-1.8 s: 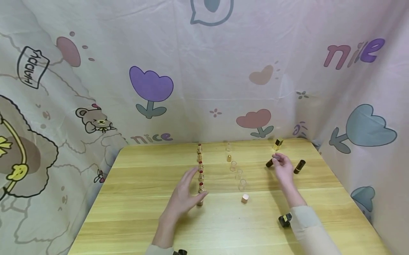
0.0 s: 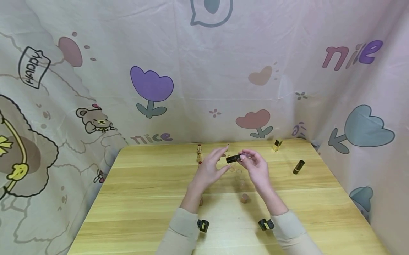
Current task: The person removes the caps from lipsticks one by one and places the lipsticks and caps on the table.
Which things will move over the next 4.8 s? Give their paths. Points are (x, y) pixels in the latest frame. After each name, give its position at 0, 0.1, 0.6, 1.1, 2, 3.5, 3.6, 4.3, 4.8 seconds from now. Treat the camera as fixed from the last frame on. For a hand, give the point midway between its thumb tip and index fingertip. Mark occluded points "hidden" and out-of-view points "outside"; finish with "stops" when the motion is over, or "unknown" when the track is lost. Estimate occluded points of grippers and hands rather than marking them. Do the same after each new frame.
black lipstick with red tip: (231, 159) (229, 160) (225, 162) (224, 164) (223, 166) (198, 169) (197, 171) (196, 193) (198, 202)
black and silver lipstick cap: (238, 157) (237, 159) (233, 160) (233, 162) (232, 163) (248, 170) (248, 172) (245, 192) (245, 203)
left hand: (226, 158) (227, 159) (226, 164) (225, 166) (223, 168) (195, 174) (194, 176) (192, 198) (195, 208)
right hand: (239, 155) (237, 156) (233, 158) (233, 159) (233, 162) (248, 169) (247, 172) (240, 196) (239, 207)

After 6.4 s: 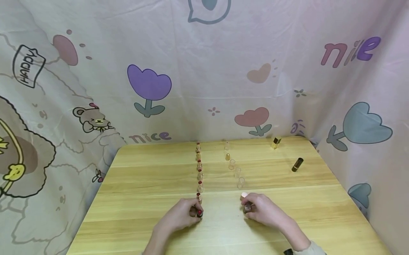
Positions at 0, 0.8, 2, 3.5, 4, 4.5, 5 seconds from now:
round black and gold lipstick: (295, 169) hidden (294, 168) (279, 169) (268, 166) (254, 160) (239, 160)
round black lipstick cap: (299, 162) (299, 162) (300, 162) (286, 162) (276, 160) (263, 155) (249, 154)
left hand: (197, 221) (196, 222) (192, 214) (199, 176) (203, 173) (212, 165) (221, 157)
right hand: (241, 213) (277, 163) (298, 160) (283, 161) (272, 158) (258, 154) (244, 153)

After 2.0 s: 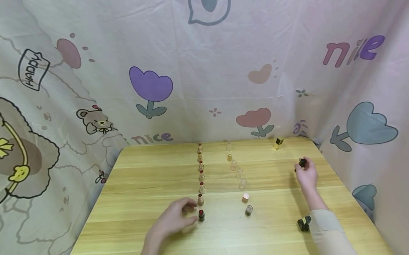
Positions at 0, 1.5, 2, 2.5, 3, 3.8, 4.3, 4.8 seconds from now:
round black and gold lipstick: (297, 169) (281, 170) (270, 167) (255, 161) (240, 161) (227, 161) (223, 161) (220, 162)
round black lipstick cap: (302, 163) (288, 163) (278, 161) (264, 156) (251, 155) (237, 156) stops
left hand: (194, 215) (200, 177) (204, 174) (213, 166) (222, 158) (225, 163) (222, 164) (216, 165)
right hand: (301, 161) (285, 162) (274, 159) (260, 155) (246, 154) (234, 154) stops

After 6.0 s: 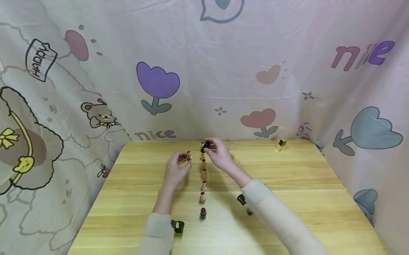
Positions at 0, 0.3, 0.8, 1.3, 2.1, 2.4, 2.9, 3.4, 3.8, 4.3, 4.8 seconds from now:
round black and gold lipstick: (189, 157) (181, 155) (176, 157) (174, 163) stops
round black lipstick cap: (206, 147) (196, 149) (189, 158) (190, 163) stops
left hand: (185, 159) (177, 157) (172, 160) (170, 166) (169, 168) (169, 167) (169, 166) (167, 162) (165, 156) (177, 148) (197, 146)
right hand: (200, 146) (191, 149) (183, 159) (185, 163) (184, 162) (188, 152) (220, 134) (255, 129) (270, 132) (280, 136) (282, 142)

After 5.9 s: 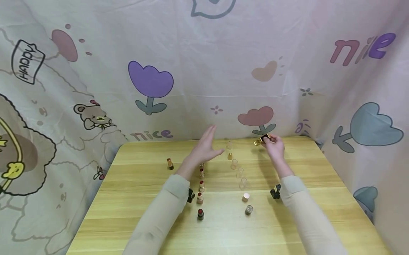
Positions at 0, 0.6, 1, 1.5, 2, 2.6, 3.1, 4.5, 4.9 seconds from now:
square gold lipstick: (258, 142) (243, 137) (232, 136) (224, 137) (223, 138) (222, 139) (222, 139) (218, 142) (206, 144)
square black gold-trimmed cap: (266, 138) (251, 133) (240, 133) (232, 134) (232, 136) (231, 136) (231, 137) (227, 142) (244, 139)
left hand: (217, 138) (225, 135) (228, 136) (225, 138) (222, 140) (222, 140) (221, 141) (218, 146) (205, 145)
right hand: (265, 137) (250, 132) (239, 131) (231, 133) (230, 135) (231, 136) (230, 138) (225, 143) (241, 138)

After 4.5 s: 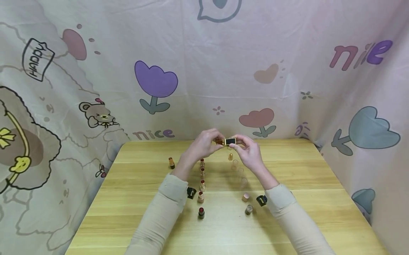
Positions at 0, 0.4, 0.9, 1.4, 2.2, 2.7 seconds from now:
square gold lipstick: (220, 142) (208, 143) (202, 143) (192, 147) (174, 164) (171, 170)
square black gold-trimmed cap: (230, 141) (247, 138) (246, 141) (228, 146) (202, 154) (194, 162)
left hand: (220, 145) (207, 145) (198, 146) (188, 150) (168, 166) (166, 172)
right hand: (227, 142) (242, 138) (243, 142) (224, 148) (197, 156) (187, 165)

